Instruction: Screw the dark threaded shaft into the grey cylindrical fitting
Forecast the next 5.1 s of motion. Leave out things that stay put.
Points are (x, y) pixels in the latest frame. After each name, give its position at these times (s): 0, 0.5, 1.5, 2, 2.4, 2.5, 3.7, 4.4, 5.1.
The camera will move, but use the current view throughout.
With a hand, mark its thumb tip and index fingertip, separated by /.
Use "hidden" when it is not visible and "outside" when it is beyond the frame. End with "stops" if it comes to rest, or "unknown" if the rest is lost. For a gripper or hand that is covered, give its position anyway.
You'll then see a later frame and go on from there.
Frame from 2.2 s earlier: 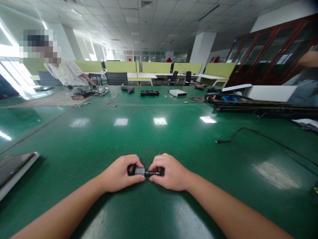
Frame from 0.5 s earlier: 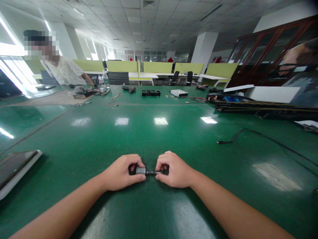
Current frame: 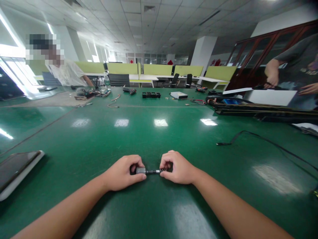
dark coil spring (threaded-looking shaft): (164, 170) (160, 170) (155, 173) (154, 173) (154, 173) (154, 173) (168, 159) (155, 171) (153, 172)
right hand: (162, 174)/(163, 173) (158, 176)/(157, 172) (153, 178)/(150, 174) (152, 180)/(148, 174) (152, 180)/(150, 175) (152, 180)/(150, 175) (164, 164)/(165, 163) (155, 176)/(151, 172) (153, 176)/(149, 172)

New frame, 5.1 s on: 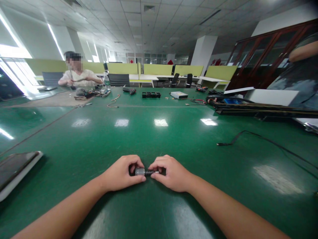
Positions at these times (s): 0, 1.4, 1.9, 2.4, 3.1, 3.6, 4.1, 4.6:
dark coil spring (threaded-looking shaft): (153, 173) (153, 173) (155, 173) (167, 167) (153, 174) stops
right hand: (152, 177)/(149, 173) (152, 179)/(153, 175) (155, 178)/(155, 175) (163, 171)/(164, 171) (155, 180)/(150, 174) (153, 179)/(150, 175) (152, 179)/(149, 175) (152, 182)/(147, 173)

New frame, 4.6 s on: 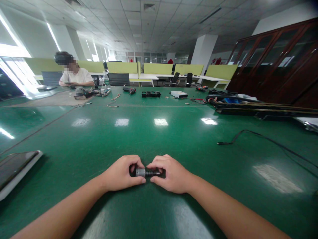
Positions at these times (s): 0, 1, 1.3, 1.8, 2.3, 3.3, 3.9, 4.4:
dark coil spring (threaded-looking shaft): (153, 173) (154, 173) (155, 174) (163, 168) (161, 170) (154, 174) stops
right hand: (152, 181)/(147, 172) (153, 179)/(153, 175) (155, 179)/(155, 175) (160, 172)/(160, 170) (159, 174)/(157, 172) (153, 179)/(150, 175) (151, 182)/(149, 176) (152, 179)/(152, 176)

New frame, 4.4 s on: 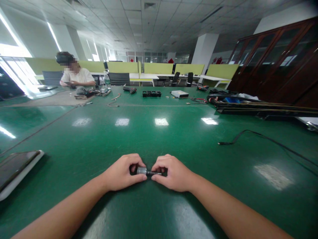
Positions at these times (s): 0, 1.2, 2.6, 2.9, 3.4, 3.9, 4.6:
dark coil spring (threaded-looking shaft): (155, 173) (162, 168) (154, 171) (154, 173) (155, 173) (155, 174) (169, 164)
right hand: (153, 179)/(152, 175) (159, 174)/(159, 171) (153, 176)/(149, 173) (152, 179)/(148, 174) (152, 180)/(150, 175) (154, 178)/(152, 176) (166, 169)/(166, 170)

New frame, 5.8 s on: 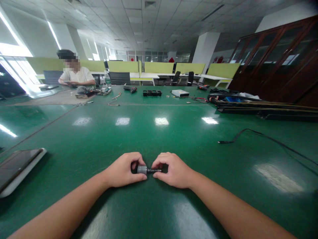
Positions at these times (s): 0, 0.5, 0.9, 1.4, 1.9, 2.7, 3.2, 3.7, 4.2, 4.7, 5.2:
dark coil spring (threaded-looking shaft): (156, 171) (154, 170) (154, 170) (154, 171) (154, 172) (153, 171) (154, 172) (156, 169) (164, 166) (156, 171) (154, 171)
left hand: (145, 178)/(142, 170) (145, 178)/(142, 171) (145, 179)/(143, 170) (146, 177)/(143, 172) (147, 181)/(145, 171) (147, 177)/(144, 171) (146, 177)/(143, 172) (147, 173)/(143, 169) (146, 172)/(142, 168) (146, 178)/(145, 169) (147, 170)/(146, 169)
right hand: (155, 176)/(153, 171) (154, 173)/(151, 169) (153, 176)/(149, 171) (152, 176)/(148, 172) (151, 177)/(148, 174) (151, 178)/(147, 172) (153, 178)/(151, 173) (154, 173)/(153, 171) (162, 170)/(161, 169) (157, 176)/(149, 168) (153, 176)/(151, 172)

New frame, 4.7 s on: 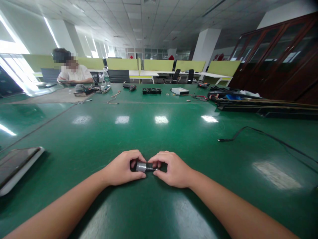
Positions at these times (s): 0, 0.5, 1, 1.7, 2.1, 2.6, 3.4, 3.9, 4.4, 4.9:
left hand: (145, 176)/(144, 167) (146, 168)/(145, 167) (145, 176)/(144, 168) (145, 174)/(142, 170) (145, 174)/(141, 170) (144, 174)/(141, 170) (144, 174)/(139, 169) (144, 177)/(141, 169) (144, 174)/(143, 168) (143, 178)/(142, 170)
right hand: (156, 174)/(148, 166) (152, 174)/(151, 170) (151, 175)/(150, 170) (151, 176)/(149, 172) (152, 176)/(149, 171) (151, 176)/(151, 172) (161, 171)/(160, 169) (154, 174)/(151, 171) (152, 175)/(149, 172) (151, 176)/(147, 171)

